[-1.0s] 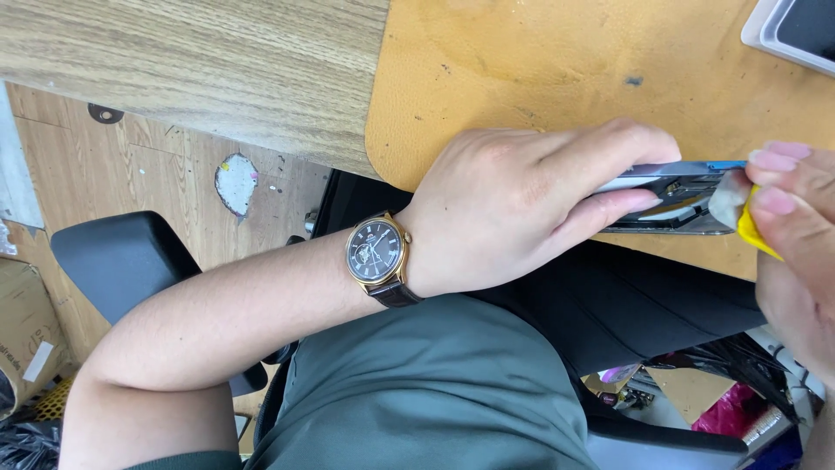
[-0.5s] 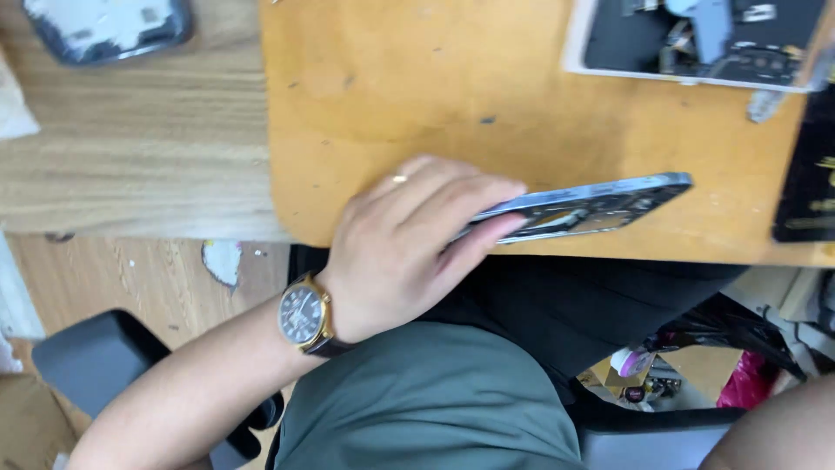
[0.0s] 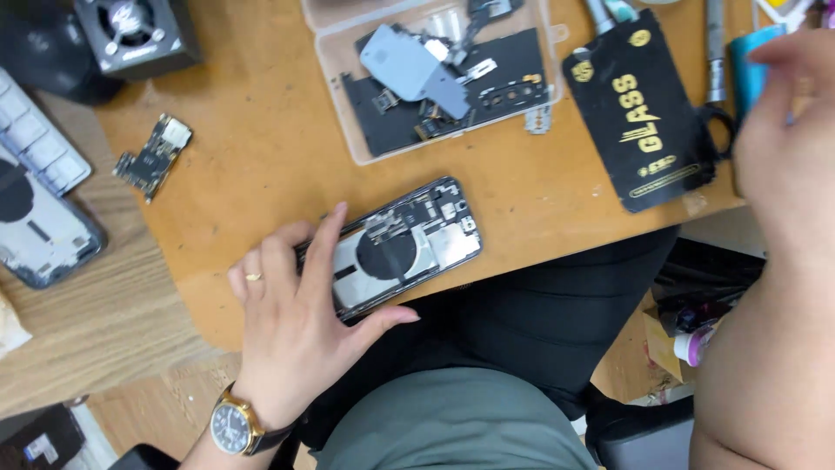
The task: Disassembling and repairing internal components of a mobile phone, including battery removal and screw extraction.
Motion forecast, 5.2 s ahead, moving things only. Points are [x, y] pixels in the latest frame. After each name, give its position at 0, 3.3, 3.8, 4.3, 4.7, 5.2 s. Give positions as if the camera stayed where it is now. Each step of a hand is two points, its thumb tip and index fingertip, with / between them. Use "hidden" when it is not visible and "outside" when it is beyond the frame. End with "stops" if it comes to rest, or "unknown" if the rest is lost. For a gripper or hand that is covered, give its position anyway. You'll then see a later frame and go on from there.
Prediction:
open phone chassis with logic board: [389, 248] [317, 252] [292, 251] stops
metal tweezers: hidden hidden [407, 226] [392, 238] [407, 245] [393, 239]
left hand: [411, 315]/[337, 210] [320, 302]/[281, 231] [294, 294]/[281, 238] [294, 279]/[281, 239] [287, 279]/[281, 237] [287, 283]/[277, 238]

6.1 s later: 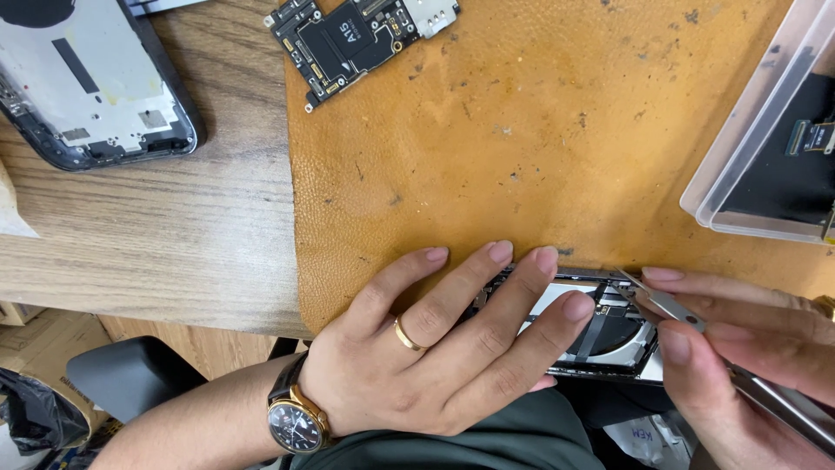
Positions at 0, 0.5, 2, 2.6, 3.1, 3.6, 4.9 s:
open phone chassis with logic board: [600, 326] [598, 326] [599, 326] [607, 330] [618, 330] [619, 324] [627, 381]
metal tweezers: [728, 363] [718, 370] [671, 364] [705, 374] [769, 360] [763, 363] hidden
left hand: [564, 386]/[580, 300] [560, 383]/[576, 296] [557, 343]/[586, 299] [565, 354]/[586, 310] [576, 363]/[592, 308] [577, 377]/[589, 303] [554, 446]/[576, 404]
right hand: [661, 328]/[669, 338] [658, 350]/[676, 326] [641, 388]/[656, 308] [669, 384]/[688, 359] [724, 353]/[763, 351] [706, 349]/[737, 354] [754, 408]/[699, 360]

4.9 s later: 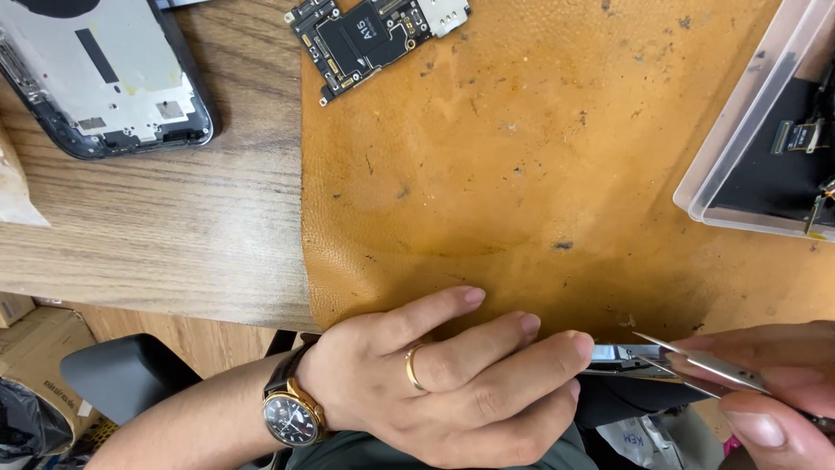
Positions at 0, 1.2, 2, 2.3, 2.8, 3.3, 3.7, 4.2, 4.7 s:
open phone chassis with logic board: [613, 362] [610, 368] [604, 363] [608, 366] [603, 363] [596, 350] [589, 351] [587, 337] [584, 338]
metal tweezers: hidden outside outside outside outside outside [833, 425] outside outside
left hand: [546, 422]/[566, 386] outside outside outside outside/[586, 466] [562, 408]/[532, 422] [556, 404]/[529, 413] [566, 404]/[538, 400] outside/[566, 436]
right hand: [733, 394]/[682, 352] [775, 466]/outside outside [760, 414]/[809, 377] [781, 407]/outside [754, 383]/[737, 349] [696, 398]/[674, 339] [673, 408]/[727, 371] [701, 455]/[780, 443]

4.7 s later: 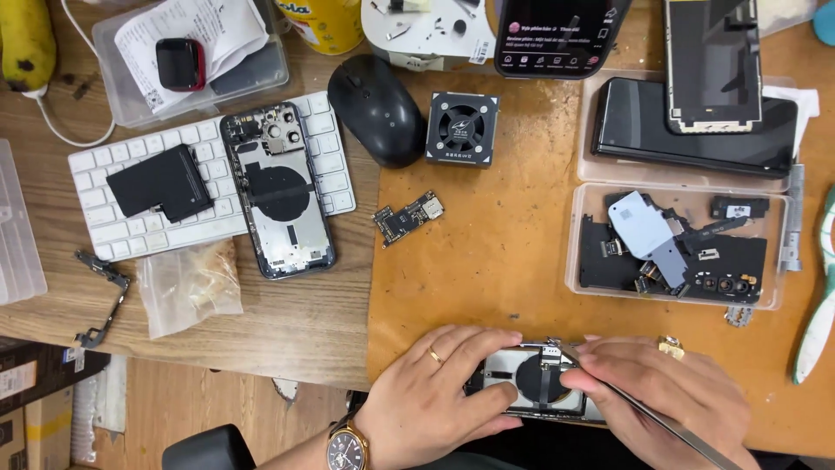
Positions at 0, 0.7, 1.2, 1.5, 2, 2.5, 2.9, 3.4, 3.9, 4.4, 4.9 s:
metal tweezers: [646, 411] [660, 415] [700, 394] [758, 360] [821, 274] [785, 269] [742, 277] [606, 218] [676, 294] [729, 352] [706, 351]
small SIM tray: [553, 341] [564, 335] [575, 318] [637, 305] [669, 246] [645, 235] [604, 252] [499, 222] [507, 222] stops
left hand: [526, 418]/[505, 390] [537, 420]/[511, 391] [539, 419]/[511, 392] [540, 418]/[511, 387] [558, 419]/[532, 378] [557, 416]/[531, 374] [546, 424]/[514, 382] [524, 429]/[501, 384] [542, 425]/[512, 381] [560, 447]/[530, 390] [560, 450]/[531, 393]
right hand: [558, 380]/[582, 365] [566, 380]/[590, 364] [600, 354]/[631, 345] [693, 334]/[727, 332] [720, 241]/[743, 247] [705, 243]/[738, 246] [652, 256]/[676, 249] [518, 225]/[543, 223] [813, 375]/[765, 357] [691, 323]/[703, 316] [692, 322]/[691, 303]

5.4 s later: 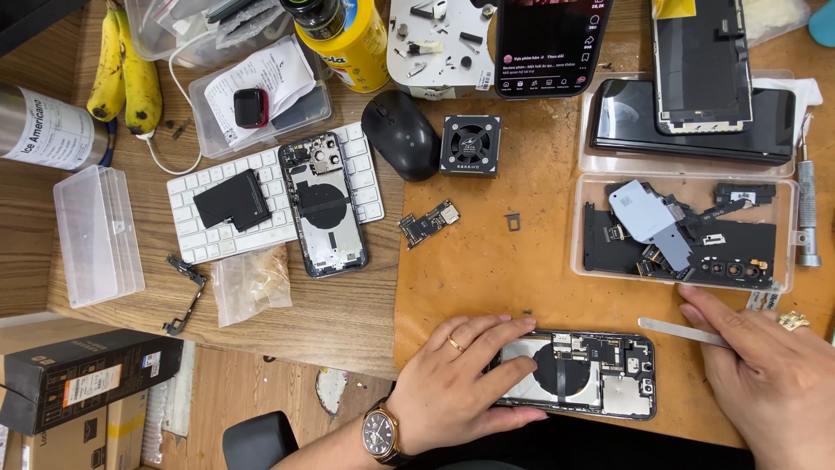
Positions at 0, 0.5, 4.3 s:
metal tweezers: [705, 336] [702, 337] outside
left hand: [548, 413]/[524, 364] [548, 415]/[524, 366] [579, 432]/[591, 366]
right hand: [696, 312]/[689, 285] [694, 314]/[687, 283] outside

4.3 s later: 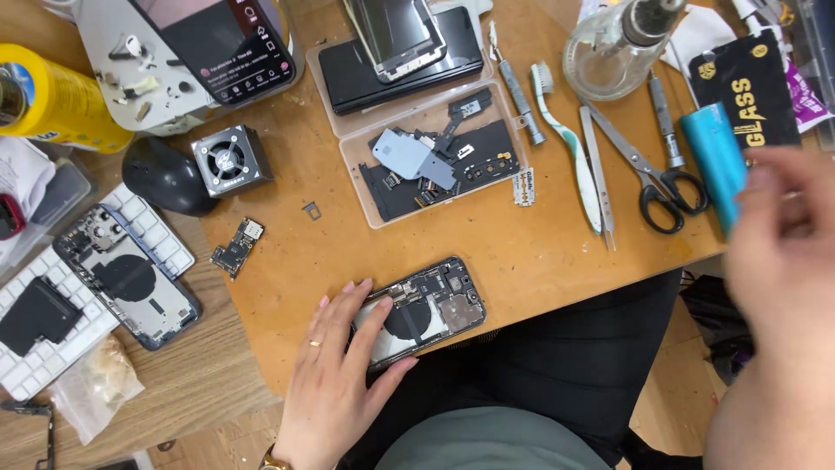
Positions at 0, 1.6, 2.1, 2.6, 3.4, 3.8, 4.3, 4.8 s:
dark blue precision screwdriver: hidden hidden hidden hidden [390, 244] [404, 267] [399, 269] [406, 262]

